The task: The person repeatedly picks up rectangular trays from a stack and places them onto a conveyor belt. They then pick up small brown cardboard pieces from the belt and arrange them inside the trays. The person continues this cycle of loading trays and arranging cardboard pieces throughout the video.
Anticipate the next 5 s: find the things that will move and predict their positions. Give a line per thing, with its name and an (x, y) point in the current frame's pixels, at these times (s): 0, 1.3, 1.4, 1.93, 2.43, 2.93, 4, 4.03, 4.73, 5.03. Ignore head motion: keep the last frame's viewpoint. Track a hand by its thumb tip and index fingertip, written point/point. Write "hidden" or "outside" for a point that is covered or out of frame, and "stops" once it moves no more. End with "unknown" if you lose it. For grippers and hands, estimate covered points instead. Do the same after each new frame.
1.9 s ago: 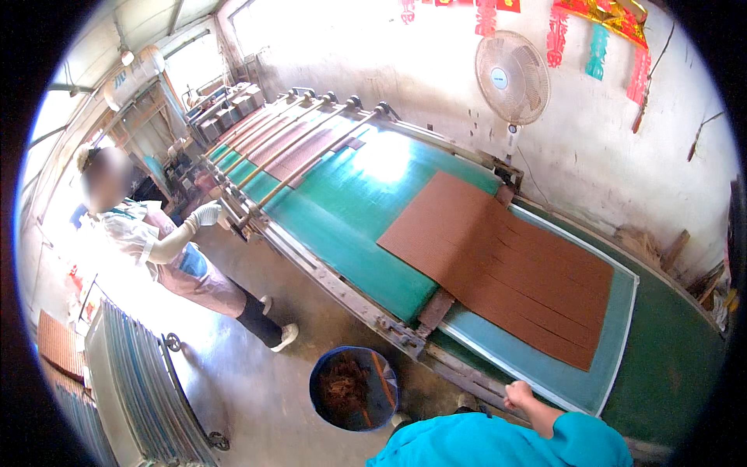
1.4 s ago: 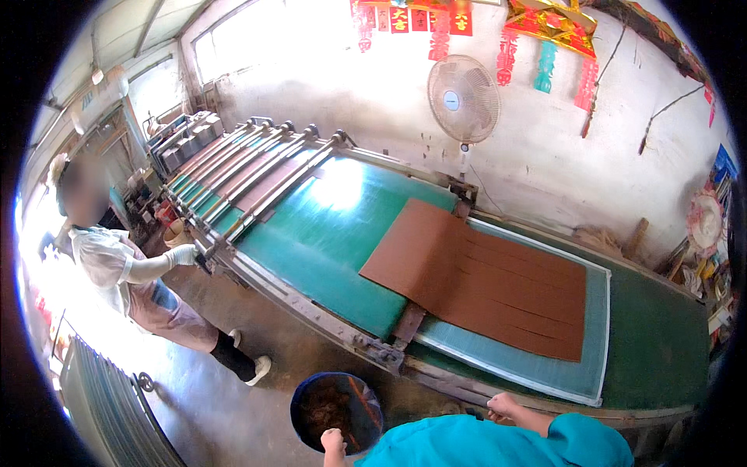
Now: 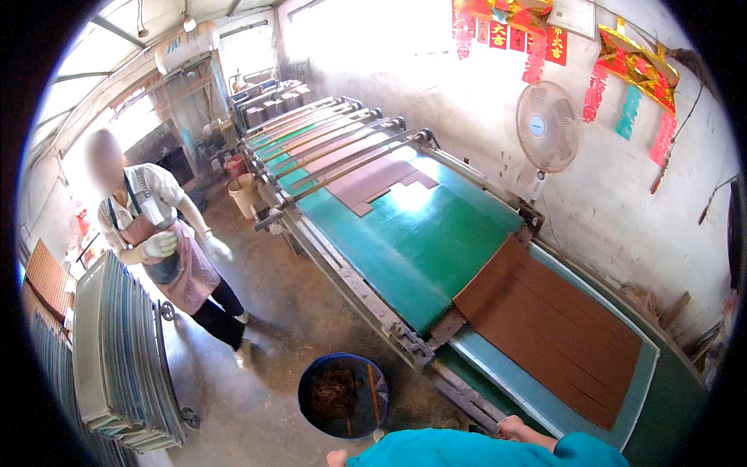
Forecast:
brown ribbed offcut pieces: (394, 187) (394, 187) (394, 187) (438, 191) (456, 199) (454, 227) hidden hidden hidden hidden
left hand: (345, 450)/(347, 454) (330, 380)/(333, 382) (335, 360)/(335, 360) (366, 282)/(367, 288) (389, 263)/(389, 271) (412, 270)/(414, 282) (300, 393)/(294, 390) (300, 392)/(294, 389) (441, 394)/(444, 388) (563, 341)/(565, 338)
right hand: (498, 426)/(497, 433) (425, 291)/(437, 277) (404, 267)/(418, 250) (414, 234)/(429, 225) (455, 219)/(466, 215) (427, 268)/(435, 270) (430, 313)/(430, 312) (425, 316)/(424, 315) (485, 382)/(490, 377) (553, 439)/(535, 439)

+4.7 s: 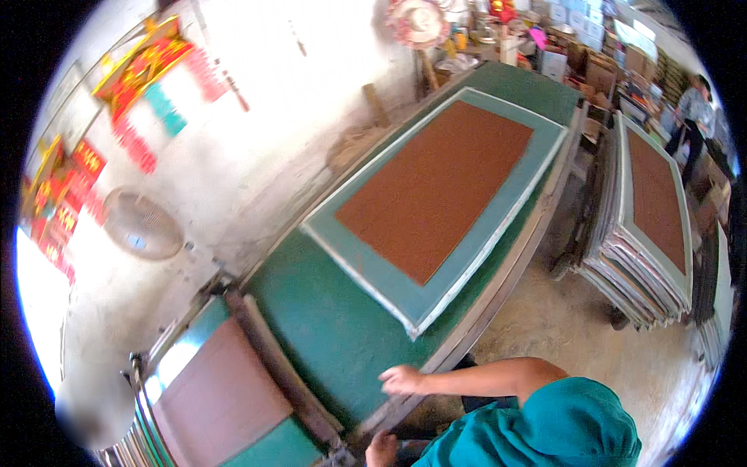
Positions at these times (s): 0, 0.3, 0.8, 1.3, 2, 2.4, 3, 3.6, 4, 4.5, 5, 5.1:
mesh tray with brown ribbed sheet: (438, 187) (438, 187) (438, 187) (494, 179) (567, 233) (645, 197) (682, 181) (670, 188) (672, 190) (672, 190) hidden hidden
left hand: (396, 437)/(390, 430) (350, 291)/(348, 285) (337, 197)/(331, 206) (378, 204)/(375, 218) (437, 265)/(435, 279) (546, 221)/(539, 231) (628, 180)/(618, 187) (594, 235)/(584, 230) (524, 360)/(511, 359) (535, 466)/outside outside outside
right hand: (385, 390)/(381, 380) (470, 286)/(466, 303) (479, 271)/(480, 298) (587, 235)/(577, 251) (639, 308)/(632, 320) (683, 287)/(675, 298) (700, 255)/(696, 266) (690, 262)/(690, 262) (631, 255)/(628, 251) (531, 328)/(529, 327) (455, 353)/(456, 355) (448, 358)/(452, 359)

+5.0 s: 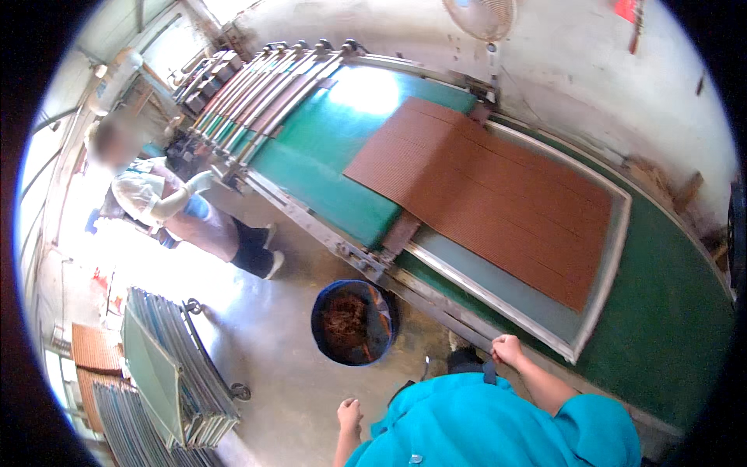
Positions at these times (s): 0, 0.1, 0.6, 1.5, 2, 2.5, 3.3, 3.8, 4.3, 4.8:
mesh tray with brown ribbed sheet: (519, 233) (519, 233) (519, 233) (519, 233) (519, 233) (535, 217) (634, 284) stops
brown ribbed offcut pieces: hidden hidden (300, 105) (300, 105) (300, 105) (300, 105) (361, 110) (393, 114) (417, 119) (360, 223)
left hand: (359, 402)/(358, 401) (356, 391)/(355, 389) (367, 399)/(366, 399) (345, 386)/(346, 387) (346, 389)/(348, 390) (328, 352)/(331, 353) (308, 251)/(309, 252) (330, 195)/(330, 201) (354, 192)/(349, 199) (348, 203)/(361, 206)
right hand: (495, 344)/(492, 346) (490, 339)/(489, 343) (478, 321)/(479, 321) (494, 347)/(492, 353) (471, 347)/(474, 357) (440, 249)/(443, 250) (340, 138)/(356, 123) (360, 147)/(374, 134) (407, 103)/(422, 99) (352, 206)/(353, 207)

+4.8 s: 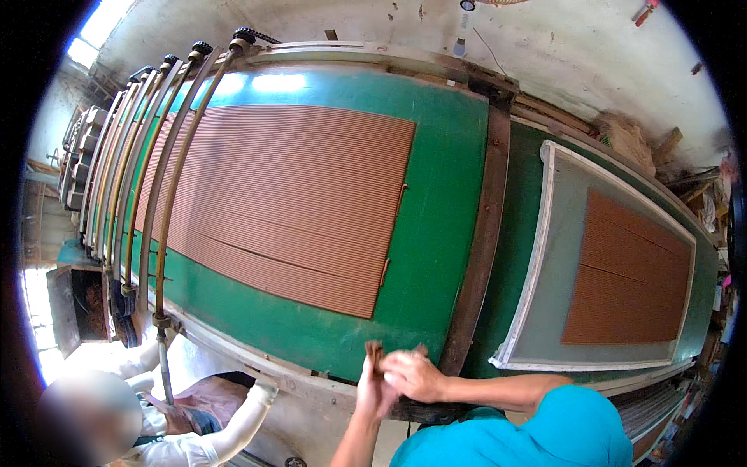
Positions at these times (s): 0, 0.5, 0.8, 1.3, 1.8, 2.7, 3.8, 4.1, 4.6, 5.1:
mesh tray with brown ribbed sheet: (624, 271) (624, 271) (624, 271) (624, 271) (624, 271) (649, 283) (670, 370) (658, 413) (639, 461) outside
brown ribbed offcut pieces: (388, 360) (381, 397) (379, 394) (361, 411) hidden hidden hidden hidden hidden hidden
left hand: (368, 357)/(386, 349) (326, 449)/(336, 440) (348, 420)/(352, 406) (368, 425)/(356, 408) (347, 451)/(337, 442) (628, 203)/(631, 183) (669, 324)/(660, 327) (661, 373)/(652, 374) (663, 418)/(657, 418) (648, 438)/(643, 439)
right hand: (390, 379)/(384, 368) (417, 324)/(425, 291) (442, 304)/(446, 301) (384, 420)/(379, 416) (443, 433)/(444, 427) (601, 361)/(582, 361) (613, 447)/(607, 446) outside outside outside

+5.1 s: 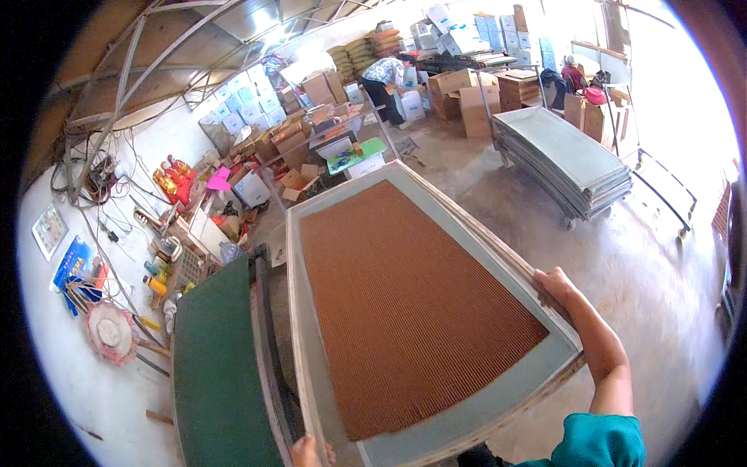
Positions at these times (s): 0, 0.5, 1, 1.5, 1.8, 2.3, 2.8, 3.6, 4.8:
mesh tray with brown ribbed sheet: (409, 304) (416, 299) (385, 319) stops
left hand: (320, 441)/(333, 445) (352, 456)/(346, 452) outside outside unknown
right hand: (538, 272)/(541, 291) (527, 293)/(534, 289) outside outside outside outside outside unknown

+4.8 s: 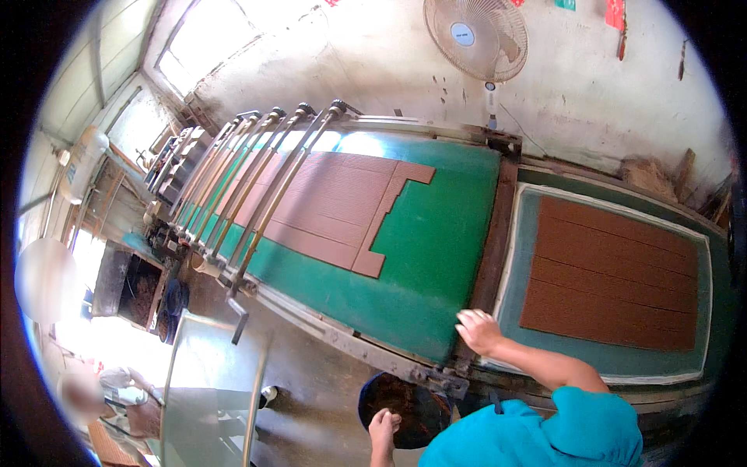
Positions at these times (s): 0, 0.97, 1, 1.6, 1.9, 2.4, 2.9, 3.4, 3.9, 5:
mesh tray with brown ribbed sheet: (609, 280) (609, 280) (609, 280) (609, 280) (609, 280) (609, 280) (609, 280) (676, 302) (703, 346) hidden
brown ribbed offcut pieces: (389, 210) (423, 213) (427, 216) (436, 300) (360, 420) (433, 430) hidden hidden hidden hidden
left hand: (388, 413)/(388, 409) (393, 305)/(390, 310) (396, 306)/(392, 311) (411, 314)/(430, 314) (347, 421)/(344, 416) (402, 405)/(412, 399) (601, 258)/(594, 246) (632, 214)/(619, 209) (666, 270)/(659, 284) unknown
right hand: (459, 329)/(461, 316) (421, 214)/(432, 194) (425, 218)/(435, 197) (420, 325)/(427, 317) (381, 439)/(365, 419) (511, 412)/(511, 408) (614, 386)/(601, 391) (627, 389)/(610, 410) unknown

